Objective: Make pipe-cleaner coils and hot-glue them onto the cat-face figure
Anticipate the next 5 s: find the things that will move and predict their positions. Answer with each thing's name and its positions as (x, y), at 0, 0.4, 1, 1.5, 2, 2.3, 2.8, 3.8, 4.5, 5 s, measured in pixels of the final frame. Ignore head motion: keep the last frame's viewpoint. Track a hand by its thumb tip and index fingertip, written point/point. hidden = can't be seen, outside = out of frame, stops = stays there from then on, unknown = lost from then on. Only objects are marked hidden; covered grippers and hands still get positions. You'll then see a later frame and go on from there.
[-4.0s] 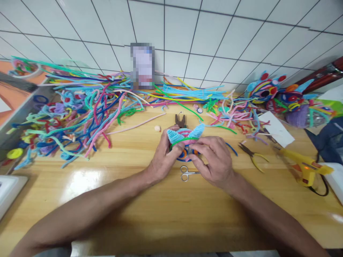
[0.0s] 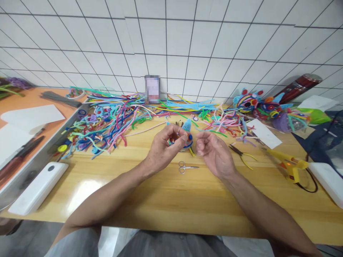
left hand: (187, 136)/(185, 139) (188, 138)/(189, 140) (174, 147)/(170, 133) (180, 151)/(180, 135) (180, 153)/(182, 141) (180, 153)/(182, 141) (180, 154)/(182, 141) (181, 153)/(181, 143) (181, 153)/(180, 139) (181, 152)/(180, 139)
right hand: (213, 134)/(197, 136) (215, 130)/(204, 129) (190, 147)/(195, 127) (181, 154)/(192, 128) (182, 156)/(190, 131) stops

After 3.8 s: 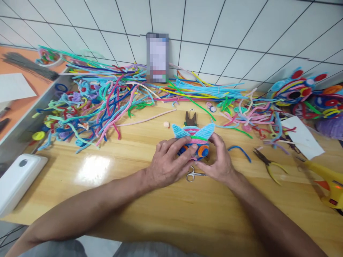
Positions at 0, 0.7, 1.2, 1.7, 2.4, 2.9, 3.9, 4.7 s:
short pale pink pipe-cleaner piece: hidden hidden hidden hidden hidden hidden (265, 156) (194, 179)
left hand: (192, 160)/(195, 147) (192, 159)/(195, 143) (192, 159)/(194, 144) (180, 152)/(174, 128) (174, 157)/(185, 160) (218, 251)/(232, 206) (204, 220)/(204, 219) (198, 193)/(193, 191)
right hand: (192, 160)/(207, 132) (192, 160)/(208, 132) (192, 159)/(209, 131) (191, 158)/(207, 129) (270, 155)/(268, 164) (200, 229)/(191, 213) (268, 167)/(264, 164) (200, 186)/(194, 187)

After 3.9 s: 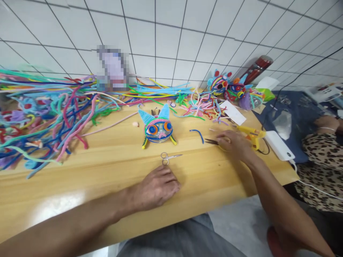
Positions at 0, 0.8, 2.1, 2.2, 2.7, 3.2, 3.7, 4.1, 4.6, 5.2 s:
short pale pink pipe-cleaner piece: (214, 131) (168, 162) (172, 159) (172, 158) (170, 157) (169, 155) (169, 156) (159, 123) (162, 124) (161, 126)
left hand: (179, 187)/(180, 187) (168, 165)/(166, 167) (168, 160)/(166, 169) (167, 160)/(166, 169) (168, 160)/(166, 161) (167, 158)/(167, 160) (164, 157)/(163, 164) (149, 137)/(144, 126) (155, 136)/(151, 123) (157, 137)/(154, 125)
right hand: (217, 137)/(215, 137) (169, 159)/(163, 161) (171, 156)/(172, 158) (169, 157)/(169, 156) (170, 156)/(168, 158) (170, 154)/(169, 156) (170, 155)/(167, 157) (169, 121)/(166, 123) (166, 123)/(163, 124) (166, 123)/(163, 124)

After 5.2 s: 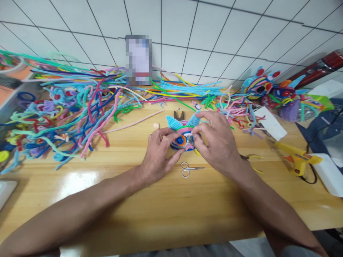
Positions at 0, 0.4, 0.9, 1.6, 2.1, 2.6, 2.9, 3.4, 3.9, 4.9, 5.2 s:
short pale pink pipe-cleaner piece: (184, 131) (186, 131) (186, 131) (192, 157) (217, 206) (215, 184) (209, 180) (212, 185) (213, 179) (207, 174) (206, 172)
yellow-handled pliers: (249, 158) (249, 158) (249, 158) (249, 158) (249, 158) (248, 160) (250, 157) (256, 160) (245, 186) (212, 171) (211, 171)
left hand: (183, 148)/(182, 134) (181, 148)/(182, 135) (181, 149)/(182, 135) (192, 169)/(194, 157) (218, 212)/(218, 217) (215, 188)/(216, 188) (208, 182)/(211, 183) (211, 188)/(213, 188) (211, 182)/(213, 185) (204, 176)/(207, 184) (201, 173)/(205, 182)
right hand: (196, 132)/(192, 134) (207, 130)/(202, 129) (197, 135)/(194, 136) (202, 156)/(197, 158) (226, 203)/(220, 208) (241, 166)/(245, 153) (251, 163)/(248, 157) (251, 165)/(252, 159) (267, 204)/(235, 182) (210, 185)/(199, 170) (209, 185)/(199, 168)

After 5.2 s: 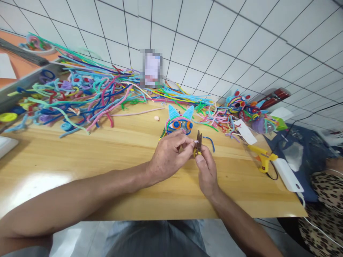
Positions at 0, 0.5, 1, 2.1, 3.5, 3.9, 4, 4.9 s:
short pale pink pipe-cleaner piece: (195, 142) (193, 143) (193, 143) (199, 156) (207, 170) (206, 170) (206, 171) hidden
yellow-handled pliers: (198, 146) (197, 146) (196, 146) (203, 156) (208, 172) (207, 171) (208, 172) (204, 169)
left hand: (192, 143)/(194, 149) (190, 143)/(190, 149) (190, 145)/(190, 150) (202, 156)/(198, 163) (213, 174)/(199, 179) (212, 171)/(202, 176) (212, 171)/(202, 176) (201, 166)/(199, 178)
right hand: (197, 154)/(190, 143) (196, 153)/(189, 145) (195, 153)/(188, 144) (205, 162)/(200, 166) (211, 177)/(205, 181) (209, 176)/(203, 181) (209, 175)/(203, 181) (206, 175)/(200, 180)

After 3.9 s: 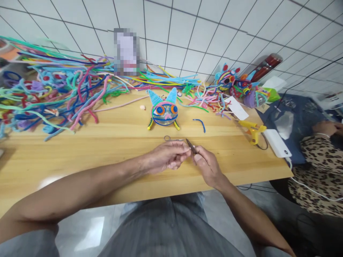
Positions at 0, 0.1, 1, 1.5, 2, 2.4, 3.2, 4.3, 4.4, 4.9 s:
short pale pink pipe-cleaner piece: (190, 149) (190, 150) hidden hidden hidden hidden (183, 146) (182, 140) stops
yellow-handled pliers: (194, 150) (195, 151) (191, 149) (191, 143) (193, 146) (209, 132) (222, 126) stops
left hand: (195, 149)/(188, 155) (195, 149)/(188, 155) (185, 146)/(186, 158) (188, 138)/(183, 148) (186, 142)/(185, 152) (199, 176)/(192, 187) (184, 147)/(183, 150) (186, 139)/(179, 144) (187, 141)/(179, 146) (180, 141)/(179, 146)
right hand: (195, 154)/(192, 160) (195, 154)/(192, 160) (192, 154)/(188, 159) (191, 148)/(192, 154) (193, 150)/(194, 157) (211, 136)/(205, 141) (188, 147)/(185, 143) (184, 137)/(184, 139) (185, 138)/(184, 140) (185, 139)/(185, 142)

